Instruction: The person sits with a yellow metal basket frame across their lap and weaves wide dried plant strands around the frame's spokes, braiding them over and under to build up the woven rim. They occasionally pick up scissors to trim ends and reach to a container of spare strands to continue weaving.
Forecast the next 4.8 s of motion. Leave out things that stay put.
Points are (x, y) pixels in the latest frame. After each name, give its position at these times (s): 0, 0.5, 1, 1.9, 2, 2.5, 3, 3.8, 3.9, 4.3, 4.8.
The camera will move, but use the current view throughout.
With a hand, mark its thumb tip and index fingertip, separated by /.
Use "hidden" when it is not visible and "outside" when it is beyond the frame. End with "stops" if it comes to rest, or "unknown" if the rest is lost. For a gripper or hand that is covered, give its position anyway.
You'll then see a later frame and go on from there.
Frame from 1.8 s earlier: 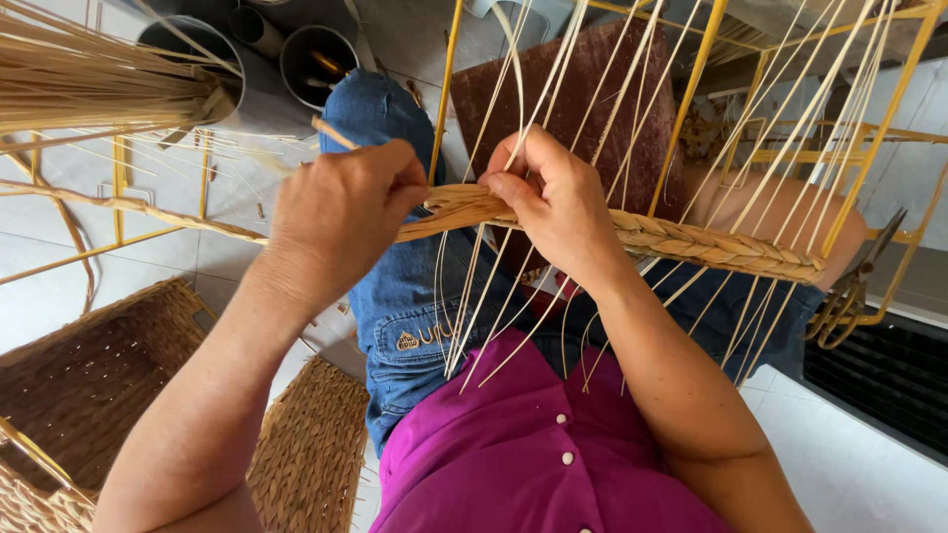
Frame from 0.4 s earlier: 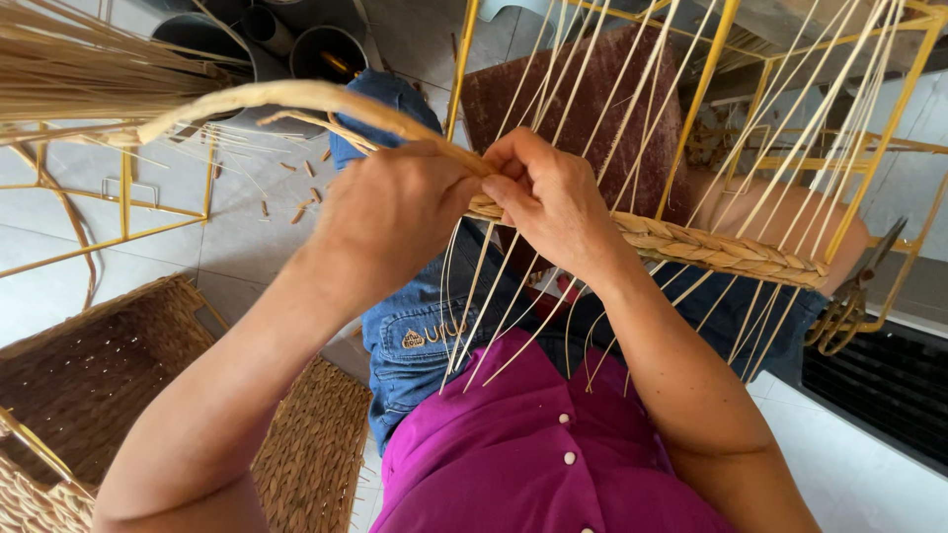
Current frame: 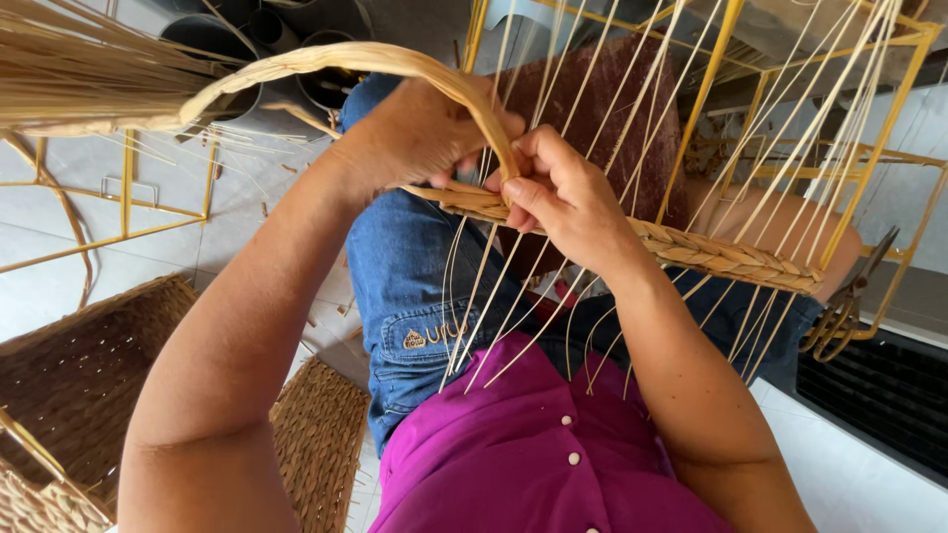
wide dried plant strand: hidden (394, 233) (411, 224) hidden hidden hidden (376, 237) (375, 236) (375, 236) (375, 236) (320, 199)
twisted double dried plant strand: (355, 56) (476, 128) (240, 117) (247, 163) (205, 137) (469, 63) (474, 43) (364, 162) (364, 154) (322, 162) (317, 89)
left hand: (507, 118)/(494, 140) outside/(391, 22) (455, 177)/(427, 144) (433, 193)/(411, 188) (410, 188)/(389, 176) (452, 154)/(439, 143) (456, 113)/(482, 133) (319, 135)/(317, 97) (297, 124)/(273, 106) (323, 220)/(344, 223) (426, 190)/(421, 176)
right hand: (509, 178)/(511, 169) (498, 168)/(493, 166) (477, 174)/(477, 158) (471, 187)/(469, 159) (451, 205)/(450, 171) (476, 153)/(494, 118) (448, 151)/(448, 147) (427, 167)/(425, 157) (427, 174)/(423, 166) (414, 167)/(415, 168) (403, 133)/(399, 123)

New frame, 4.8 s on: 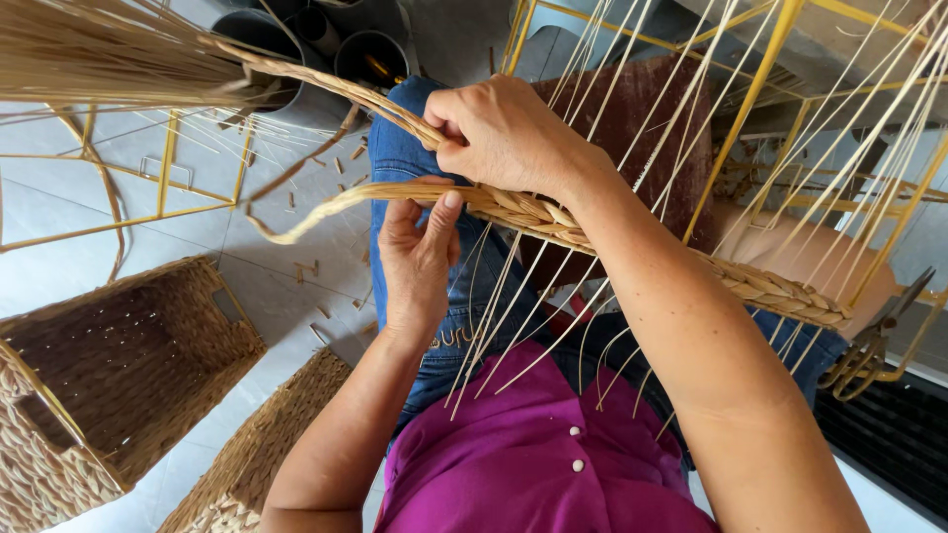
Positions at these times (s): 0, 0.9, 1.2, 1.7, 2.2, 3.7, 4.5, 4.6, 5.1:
yellow wire basket frame with woven rim: (708, 187) (707, 181) (711, 175) (717, 158) (726, 142) (726, 134) stops
wide dried plant strand: (348, 198) (368, 153) (395, 130) (525, 137) (730, 258) (662, 204) stops
twisted double dried plant strand: (355, 93) (358, 130) (366, 129) (373, 113) (363, 144) (391, 133) stops
thin pale reed: hidden hidden hidden hidden hidden (485, 157) (729, 259) (737, 248) (762, 307)
left hand: (451, 198)/(447, 184) (468, 160)/(480, 162) (465, 170)/(495, 180) (476, 163)/(496, 179) (435, 140)/(457, 152) (482, 387)/(461, 397) (402, 384)/(412, 381) (348, 287)/(364, 288) outside
right hand: (434, 141)/(431, 131) (513, 133)/(510, 100) (500, 153)/(509, 106) (564, 211)/(520, 177) (939, 322)/(913, 327) (622, 310)/(568, 281) (827, 202)/(815, 187) (838, 209)/(825, 195) (915, 255)/(900, 252)

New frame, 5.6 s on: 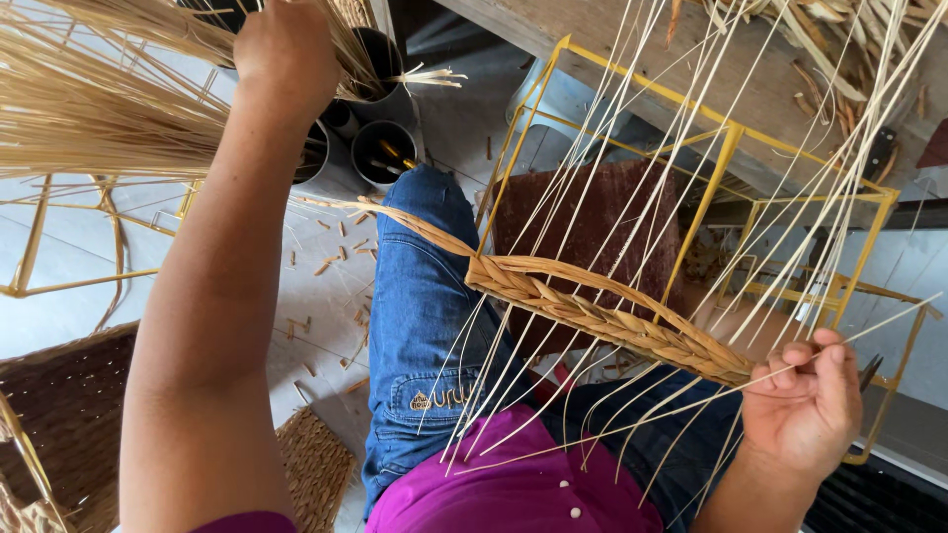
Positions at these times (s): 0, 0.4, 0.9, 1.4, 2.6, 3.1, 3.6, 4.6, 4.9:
thin pale reed: (711, 397) (706, 404) (694, 405) (684, 416) hidden hidden hidden hidden hidden
thin pale reed: hidden hidden hidden hidden (490, 202) (463, 72) (727, 264) hidden hidden
right hand: (837, 358)/(821, 356) (828, 359)/(809, 358) (814, 358)/(798, 357) (806, 365)/(797, 360) (815, 304)/(814, 268) (745, 315)/(742, 290) (675, 305)/(658, 272) (661, 318)/(646, 297) (652, 322)/(638, 300)

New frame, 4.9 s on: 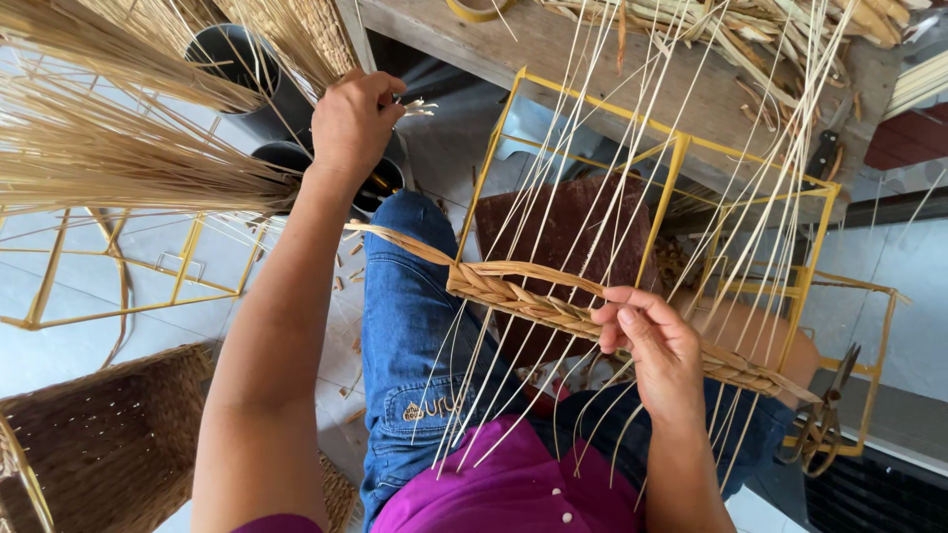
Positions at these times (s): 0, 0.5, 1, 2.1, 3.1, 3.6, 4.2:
thin pale reed: (360, 22) (371, 35) (362, 68) (675, 240) (582, 492) (548, 415) (526, 353)
left hand: (407, 89)/(408, 74) (390, 93)/(384, 85) (396, 151)/(391, 132) (342, 154)/(348, 151) (597, 374)/(609, 337) (476, 306)/(520, 307) (397, 316)/(440, 316)
right hand: (626, 312)/(612, 293) (556, 266)/(537, 247) (403, 155)/(395, 112) outside/(927, 345) (613, 359)/(613, 338) (587, 390)/(591, 347) (627, 350)/(612, 341)

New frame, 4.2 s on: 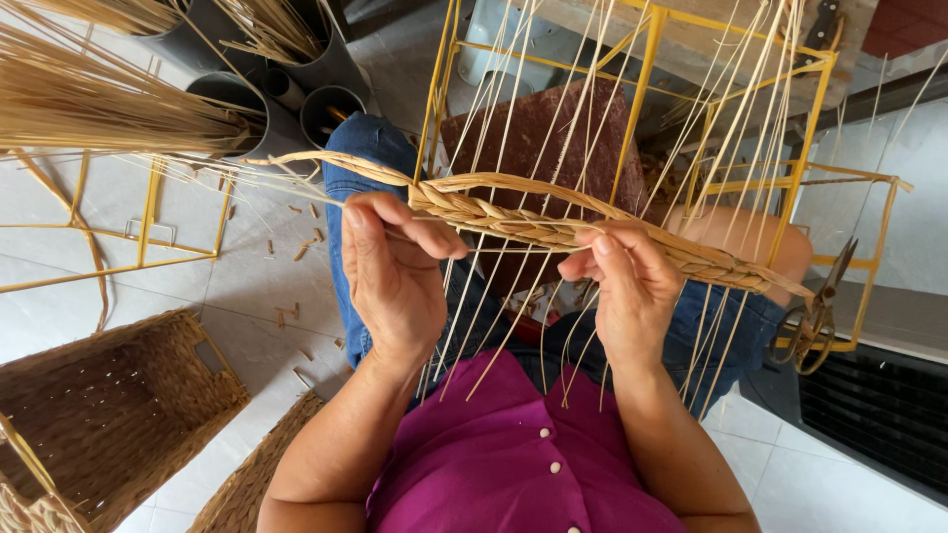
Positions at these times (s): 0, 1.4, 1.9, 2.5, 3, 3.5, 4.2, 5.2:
twisted double dried plant strand: (344, 160) (344, 160) (323, 151) (299, 133) (500, 217) (539, 201) (548, 204) (536, 124)
thin pale reed: (496, 250) (403, 196) (411, 211) (406, 208) (406, 129) (407, 174) (412, 149) (461, 156)
left hand: (350, 217)/(398, 215) (392, 220)/(387, 200) (400, 182)/(411, 203) (394, 160)/(401, 168) (416, 181)/(406, 175) (416, 150)/(407, 134) (411, 159)/(408, 137) (439, 164)/(438, 162)
right hand: (605, 241)/(590, 234) (414, 167)/(418, 163) (412, 170)/(426, 170) (421, 163)/(424, 155) (435, 197)/(398, 157) (468, 192)/(462, 179) (481, 191)/(472, 184) (513, 145)/(493, 143)

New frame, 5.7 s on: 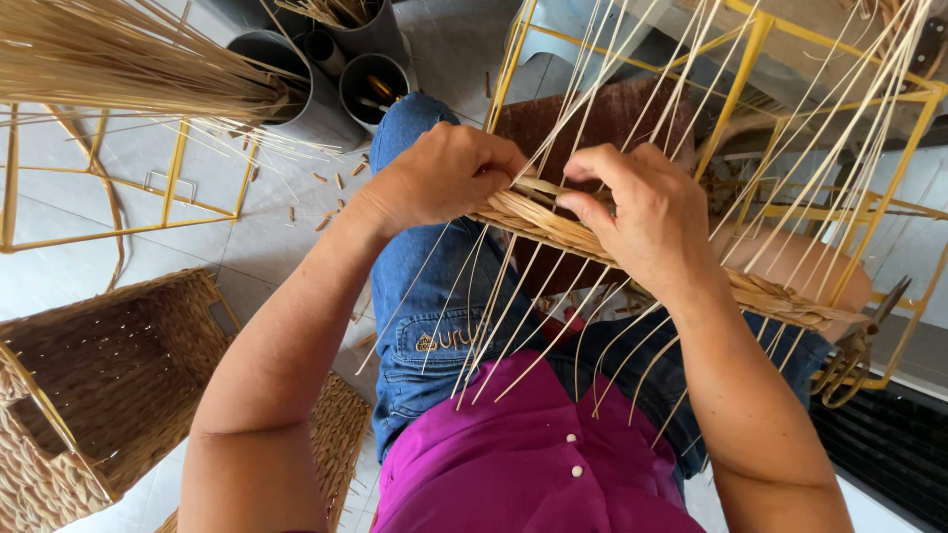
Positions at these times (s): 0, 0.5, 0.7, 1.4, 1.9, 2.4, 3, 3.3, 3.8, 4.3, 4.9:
wide dried plant strand: hidden hidden hidden hidden hidden (591, 194) (692, 131) (684, 109) (643, 215) (609, 239) hidden
twisted double dried plant strand: (555, 192) (566, 214) (553, 207) (553, 212) (552, 216) (565, 227) (582, 242) (591, 250) (591, 250) (591, 250) (615, 240)
thin pale reed: (526, 166) (511, 140) (520, 143) (520, 143) (510, 152) (527, 152) (513, 133) (513, 133) hidden hidden hidden
left hand: (508, 180)/(522, 171) (502, 157)/(507, 154) (550, 254)/(582, 240) (596, 464)/(673, 459) (510, 187)/(495, 136) (525, 199)/(518, 195) (510, 185)/(513, 179) (518, 171)/(517, 174) (536, 197)/(550, 186) (516, 134)/(516, 130) (544, 188)/(550, 193)
right hand: (563, 200)/(578, 170) (583, 220)/(586, 195) (560, 233)/(570, 207) (557, 235)/(565, 214) (559, 247)/(574, 231) (621, 192)/(621, 176) (554, 135)/(548, 131) (668, 155)/(650, 157) (609, 217)/(618, 187) (613, 246)/(609, 233) (607, 251)/(598, 224)

